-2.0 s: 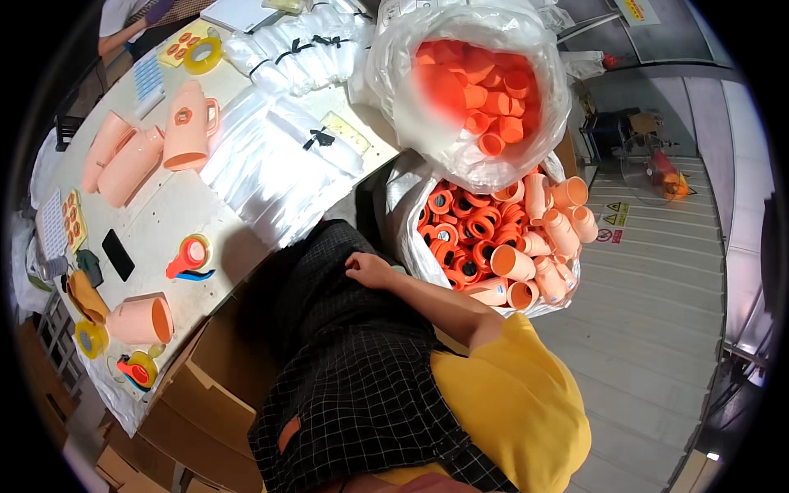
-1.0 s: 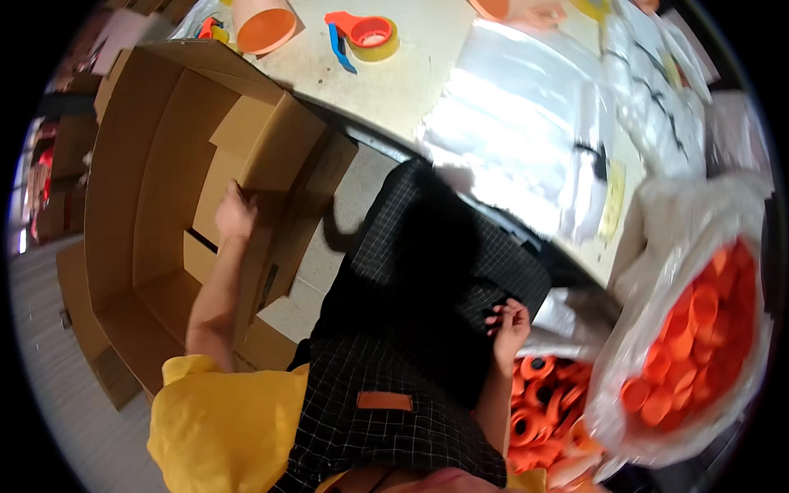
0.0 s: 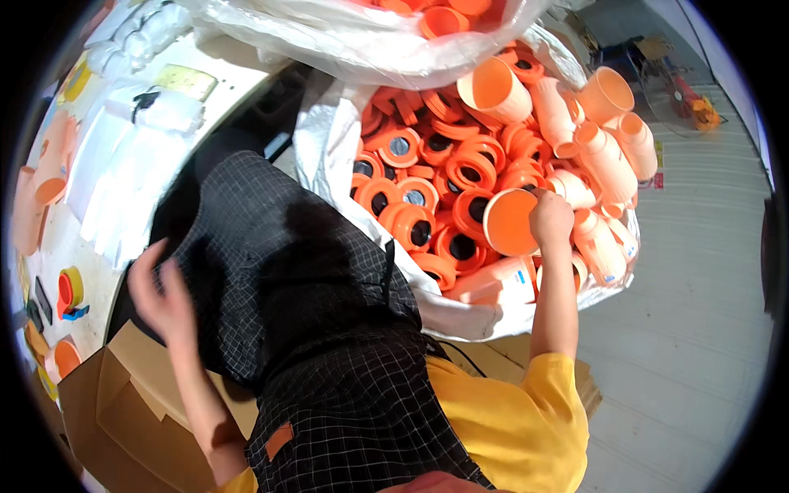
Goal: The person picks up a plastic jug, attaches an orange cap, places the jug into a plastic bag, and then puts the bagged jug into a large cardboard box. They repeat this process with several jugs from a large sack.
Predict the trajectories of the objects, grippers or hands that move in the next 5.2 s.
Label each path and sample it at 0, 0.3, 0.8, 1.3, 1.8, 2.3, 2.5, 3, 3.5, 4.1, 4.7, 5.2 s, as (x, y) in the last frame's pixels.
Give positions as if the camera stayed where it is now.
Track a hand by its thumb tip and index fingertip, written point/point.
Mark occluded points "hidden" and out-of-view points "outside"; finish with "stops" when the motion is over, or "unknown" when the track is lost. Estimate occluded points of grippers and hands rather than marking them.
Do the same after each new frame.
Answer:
peach plastic jug: (513, 222) (387, 212) (170, 211) (119, 243) (161, 248) (171, 247) (168, 256) (177, 261) (178, 288) (199, 283) (195, 282) (203, 260)
orange cap: hidden hidden (422, 10) (203, 167) (244, 339) (243, 318) (242, 319) (227, 332) (213, 343) (197, 338) (179, 331) (186, 310)
orange ring base with black center: hidden hidden hidden hidden hidden (384, 175) (378, 126) (298, 157) (236, 196) (244, 198) (268, 198) (243, 196)
left hand: (171, 262)/(159, 245) (363, 303)/(366, 283) (157, 286)/(163, 268) (160, 275)/(170, 260) (193, 293)/(161, 264) (206, 273)/(159, 244) (178, 263)/(164, 248) (201, 283)/(184, 257) (191, 286)/(193, 259) (217, 296)/(202, 271) (217, 327)/(200, 294) (137, 168)/(145, 176)
right hand: (543, 204)/(535, 196) (373, 170)/(342, 166) (410, 13)/(422, 15) (235, 150)/(218, 115) (329, 161)/(322, 152) (397, 180)/(388, 154) (382, 112)/(381, 102) (294, 156)/(293, 143) (257, 246)/(230, 202) (242, 178)/(239, 177) (210, 163)/(226, 192) (197, 192)/(196, 198)

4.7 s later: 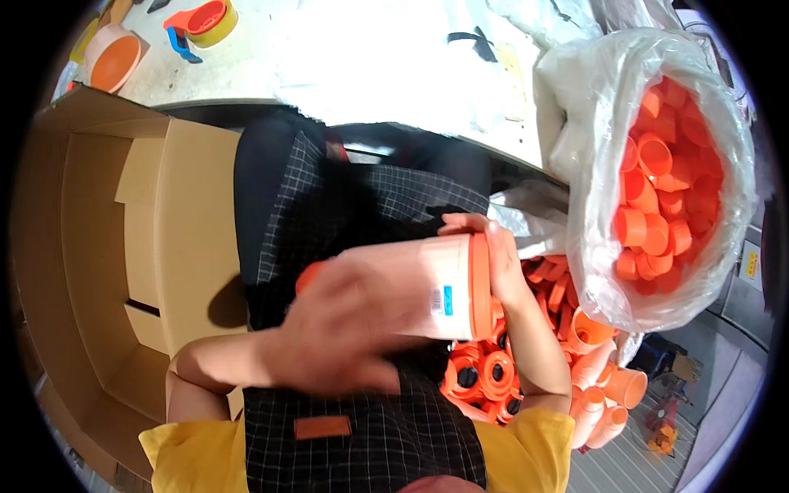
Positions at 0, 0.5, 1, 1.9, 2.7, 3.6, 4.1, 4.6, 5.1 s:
peach plastic jug: (401, 290) (398, 263) (396, 261) (189, 245) hidden hidden hidden hidden hidden
peach plastic jug: hidden hidden hidden hidden hidden (532, 372) (417, 245) (380, 205) (397, 288)
orange cap: (309, 279) (329, 262) (326, 284) (222, 363) hidden hidden hidden hidden hidden
orange cap: hidden hidden hidden hidden hidden hidden (654, 290) (543, 246) (355, 306)
orange ring base with black center: (481, 286) (475, 265) (467, 247) (149, 155) hidden hidden hidden hidden hidden
clear plastic bag: hidden (403, 75) (453, 161) (188, 218) hidden hidden hidden hidden hidden
left hand: (412, 369)/(415, 322) (396, 65)/(388, 78) (458, 164)/(457, 177) (145, 316)/(119, 292) (134, 298)/(110, 285) (477, 296)/(510, 284) (341, 175)/(361, 172) (296, 175)/(318, 170) (379, 315)/(388, 253)
right hand: (492, 217)/(450, 222) (447, 200)/(435, 197) (461, 170)/(465, 157) (330, 320)/(315, 281) (498, 351)/(519, 346) (494, 371)/(511, 383) (621, 252)/(633, 258) (528, 255)/(561, 203) (477, 312)/(510, 309)

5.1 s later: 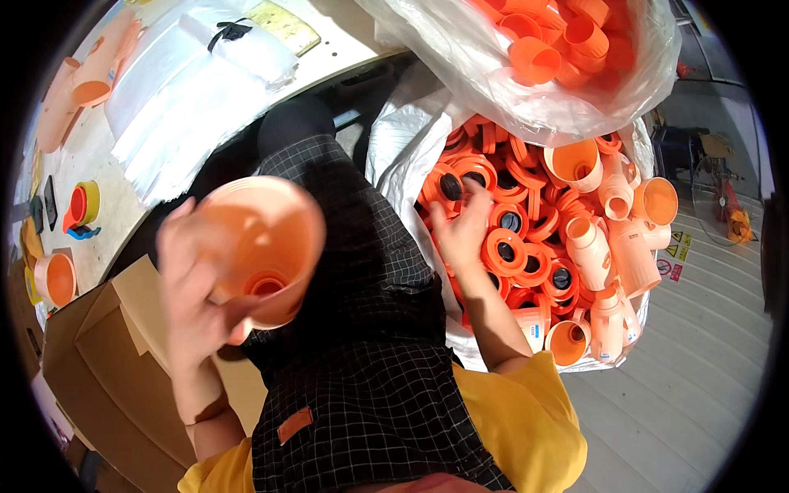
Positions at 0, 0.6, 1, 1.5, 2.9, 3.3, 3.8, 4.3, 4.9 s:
peach plastic jug: (256, 253) (267, 238) (284, 246) (269, 278) (257, 252) (258, 254) (259, 278) (159, 431) (260, 456)
orange cap: (265, 288) (261, 319) (258, 328) hidden (219, 295) (224, 311) (210, 418) (212, 473) (272, 483)
orange ring base with black center: (446, 189) (379, 188) (325, 155) (310, 219) (312, 196) (308, 189) (305, 197) (121, 391) hidden
clear plastic bag: hidden hidden hidden hidden (152, 115) (226, 122) (304, 195) (155, 416) (263, 452)
left hand: (250, 285)/(215, 235) (215, 292)/(213, 255) (241, 284)/(236, 253) (250, 278)/(248, 248) (178, 106)/(193, 111) (238, 134)/(248, 143) (283, 264)/(260, 257) (181, 453)/(160, 448) (261, 446)/(256, 444)
right hand: (433, 211)/(460, 185) (383, 185)/(397, 155) (356, 193)/(346, 154) (343, 286)/(318, 223) (260, 146)/(261, 154) (288, 134)/(290, 120) (361, 211)/(364, 190) (284, 296)/(248, 277) (178, 158)/(172, 137)

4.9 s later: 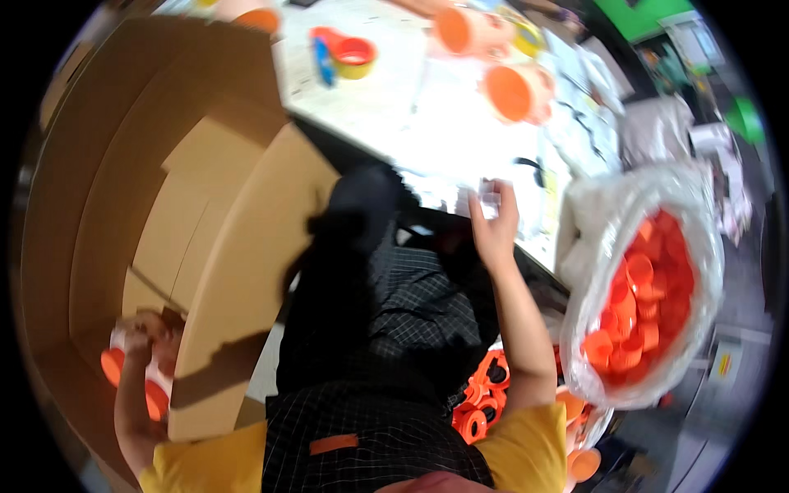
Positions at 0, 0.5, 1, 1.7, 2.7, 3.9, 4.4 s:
peach plastic jug: (136, 339) (133, 318) stops
peach plastic jug: (518, 92) (486, 131) (442, 170) (377, 162) (446, 270) (459, 312) (447, 328)
orange cap: (115, 366) (113, 344) stops
orange cap: hidden hidden hidden (632, 320) (571, 325) (398, 335) (392, 339)
orange ring base with black center: hidden hidden hidden hidden hidden (495, 402) (523, 331)
clear plastic bag: (136, 336) (134, 315) stops
left hand: (144, 334)/(141, 326) (433, 225)/(455, 191) (436, 169)/(439, 156) (345, 166)/(348, 142) (423, 241)/(438, 232) (446, 300)/(458, 281) (444, 311)/(455, 295)
right hand: (474, 202)/(488, 190) (539, 156)/(548, 146) (487, 197)/(512, 173) (605, 299)/(618, 302) (548, 337)/(586, 307) (498, 396)/(512, 397) (497, 374)/(511, 333)

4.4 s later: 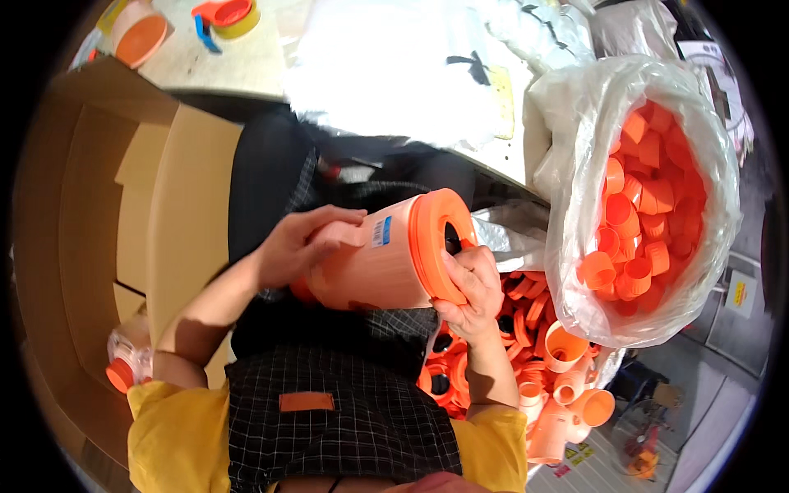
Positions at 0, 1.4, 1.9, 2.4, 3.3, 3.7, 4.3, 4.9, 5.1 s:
peach plastic jug: (367, 259) (375, 252) (386, 253) (386, 253) (109, 255) (105, 329) hidden hidden hidden
peach plastic jug: hidden hidden hidden hidden hidden hidden (427, 426) (461, 350) (415, 289)
orange cap: (302, 288) (316, 256) (317, 268) (317, 268) (143, 342) (92, 355) hidden hidden hidden
orange cap: hidden hidden hidden hidden hidden hidden hidden (613, 300) (611, 275)
orange ring base with black center: (443, 244) (456, 240) (462, 235) (462, 235) (79, 197) hidden hidden hidden hidden
clear plastic bag: hidden (392, 135) (452, 137) (471, 181) (107, 240) (108, 323) hidden hidden hidden
left hand: (343, 242)/(361, 219) (402, 126)/(395, 123) (427, 140)/(431, 149) (404, 160)/(406, 162) (95, 297)/(80, 268) (116, 331)/(117, 324) (178, 197)/(189, 183) (455, 383)/(495, 363) (390, 298)/(404, 269)
right hand: (429, 308)/(439, 249) (436, 208)/(432, 193) (461, 153)/(461, 153) (512, 185)/(514, 190) (311, 285)/(296, 253) (344, 290)/(341, 276) (458, 397)/(471, 391) (480, 383)/(490, 379) (581, 264)/(603, 262)

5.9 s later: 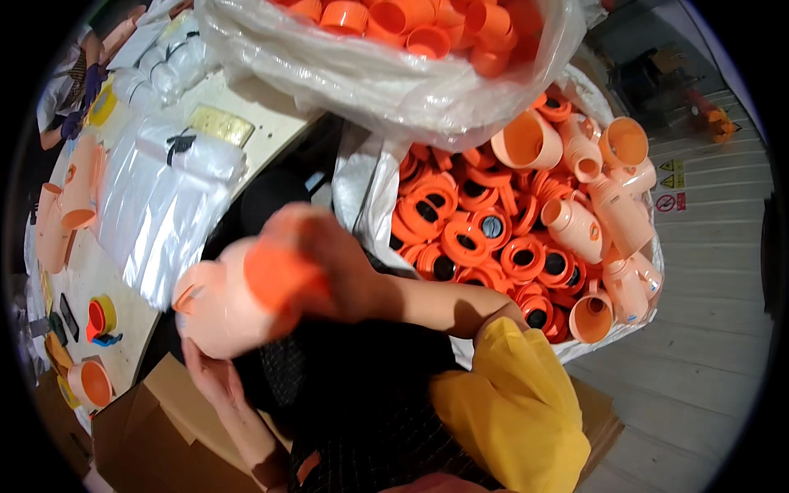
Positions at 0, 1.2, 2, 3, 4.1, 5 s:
peach plastic jug: (228, 302) (294, 328) (301, 312) (283, 322) (279, 325) (272, 323)
orange cap: (284, 274) (271, 396) hidden hidden (249, 364) (268, 383)
orange ring base with black center: hidden (290, 278) (307, 257) (268, 271) (320, 267) (322, 238)
clear plastic bag: hidden hidden hidden hidden (192, 219) (269, 219)
left hand: (182, 340)/(188, 315) (256, 354)/(249, 332) (280, 350)/(263, 331) (265, 356)/(236, 330) (178, 217)/(187, 222) (218, 260)/(205, 253)
right hand: (296, 295)/(274, 240) (314, 334)/(276, 291) (255, 108)/(223, 89) (282, 307)/(261, 278) (251, 248)/(245, 253) (343, 184)/(338, 182)

